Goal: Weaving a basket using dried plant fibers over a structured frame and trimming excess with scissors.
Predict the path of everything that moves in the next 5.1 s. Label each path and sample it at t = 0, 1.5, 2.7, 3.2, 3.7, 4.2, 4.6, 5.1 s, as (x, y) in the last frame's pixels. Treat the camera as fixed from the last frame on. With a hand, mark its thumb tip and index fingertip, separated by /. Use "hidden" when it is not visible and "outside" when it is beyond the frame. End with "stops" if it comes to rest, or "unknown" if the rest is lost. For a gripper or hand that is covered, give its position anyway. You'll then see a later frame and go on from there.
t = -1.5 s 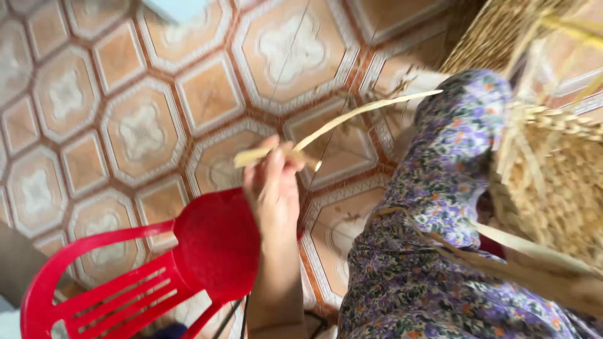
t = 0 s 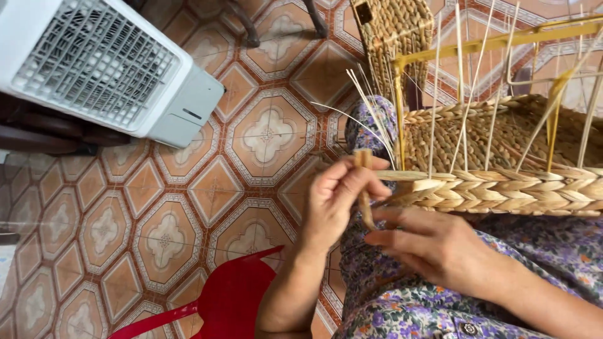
partly woven basket on yellow frame: (504, 141) (519, 154) (521, 155) (521, 157) (514, 156) (493, 157) stops
dried fiber strand: (364, 188) (422, 181) (380, 153) (396, 136) (402, 185) (369, 157) (336, 188) (339, 197)
left hand: (359, 173)/(376, 167) (437, 231)/(417, 193) (417, 209)/(409, 182) (415, 174)/(428, 154) (406, 180)/(413, 174) (392, 182)/(399, 178) (366, 180)/(374, 176) (256, 183)/(275, 181)
right hand: (397, 250)/(383, 236) (449, 169)/(455, 164) (438, 178)/(454, 161) (426, 181)/(433, 170) (424, 191)/(430, 172) (496, 189)/(493, 179) (543, 198)/(536, 199) (458, 206)/(461, 193)

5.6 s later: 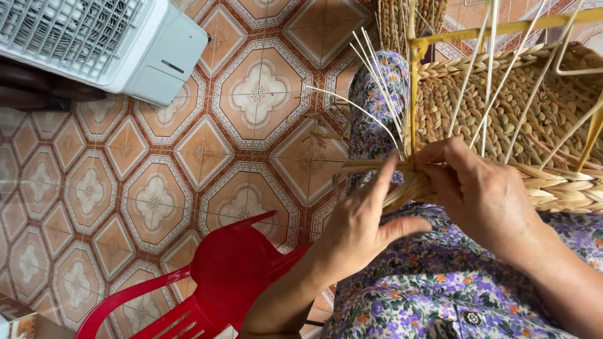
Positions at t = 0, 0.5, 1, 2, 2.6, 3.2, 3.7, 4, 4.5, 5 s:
partly woven basket on yellow frame: (511, 122) (546, 131) outside (479, 127) (471, 134) (480, 130) (487, 129) (502, 124) (479, 131) (490, 133)
dried fiber strand: (369, 166) (385, 170) (461, 123) (527, 224) (522, 230) (536, 227) (535, 241) (544, 233) (531, 231) (528, 136)
left hand: (415, 222)/(384, 157) (399, 183)/(398, 177) (376, 105)/(389, 95) (331, 111)/(334, 103) (365, 123)/(355, 108) outside outside outside (580, 180)/(570, 162) (575, 181)/(586, 170)
right hand: (432, 172)/(429, 159) (404, 194)/(419, 184) (550, 127)/(568, 124) outside outside outside outside outside outside outside

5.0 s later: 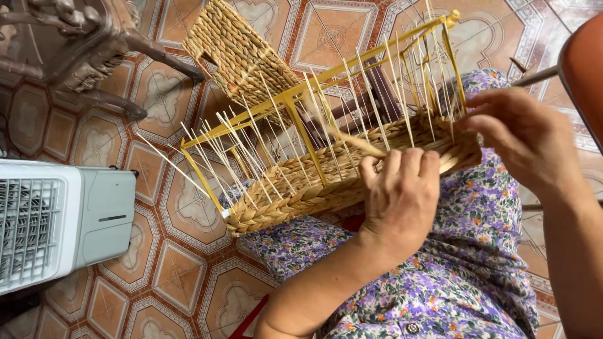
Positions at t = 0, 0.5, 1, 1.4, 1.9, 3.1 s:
dried fiber strand: (372, 151) (402, 172) (380, 181) (400, 223) (415, 247) hidden
left hand: (429, 168)/(429, 155) (386, 184)/(382, 180) (444, 266)/(429, 242) (434, 141)/(435, 136) (438, 172)/(433, 138) (423, 160)/(422, 153)
right hand: (476, 122)/(470, 107) (448, 171)/(431, 148) (443, 147)/(445, 133) (453, 140)/(456, 126) (441, 141)/(443, 138) (470, 140)/(459, 127)

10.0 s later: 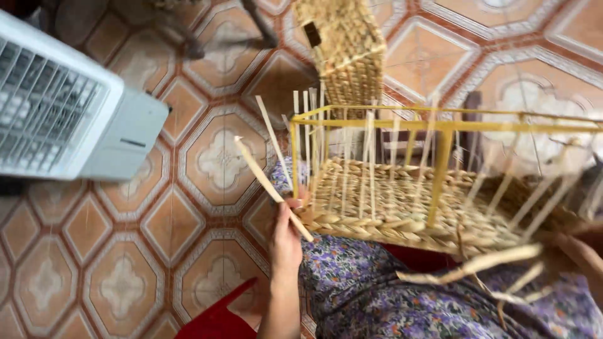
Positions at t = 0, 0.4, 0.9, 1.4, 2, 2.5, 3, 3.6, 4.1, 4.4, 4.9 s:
partly woven basket on yellow frame: (429, 193) (458, 203) (498, 210) (498, 210) (507, 205) (502, 206) (498, 204) (492, 205) (491, 203) (497, 204) (498, 207)
dried fiber strand: (273, 190) (272, 241) (442, 266) (434, 256) (536, 244) (455, 250) (446, 235) (437, 226) (432, 244) (433, 251) (432, 245)
left hand: (283, 205)/(300, 201) (276, 242)/(284, 219) (472, 280)/(493, 276) outside (531, 256)/(530, 236) (576, 252)/(570, 244) (569, 254)/(564, 240) (546, 240)/(551, 233) (563, 250)/(560, 232) (565, 247)/(555, 244) (529, 241)/(532, 234)

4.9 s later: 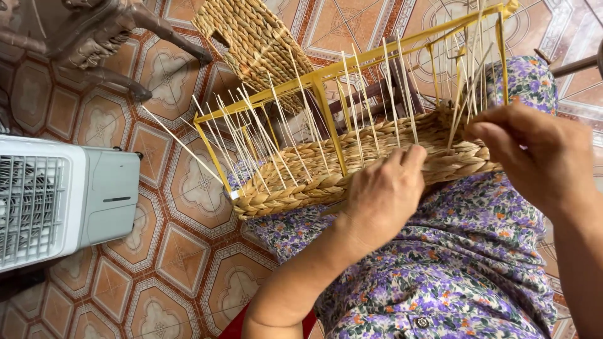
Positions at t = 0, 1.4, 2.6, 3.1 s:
dried fiber strand: (337, 206) (393, 216) (377, 129) (393, 135)
left hand: (412, 165)/(412, 158) (400, 176)/(390, 155) (419, 188)/(401, 169) (408, 158)/(403, 157)
right hand: (467, 137)/(464, 127) (427, 160)/(413, 146) (411, 151)/(414, 141) (418, 148)/(409, 142)

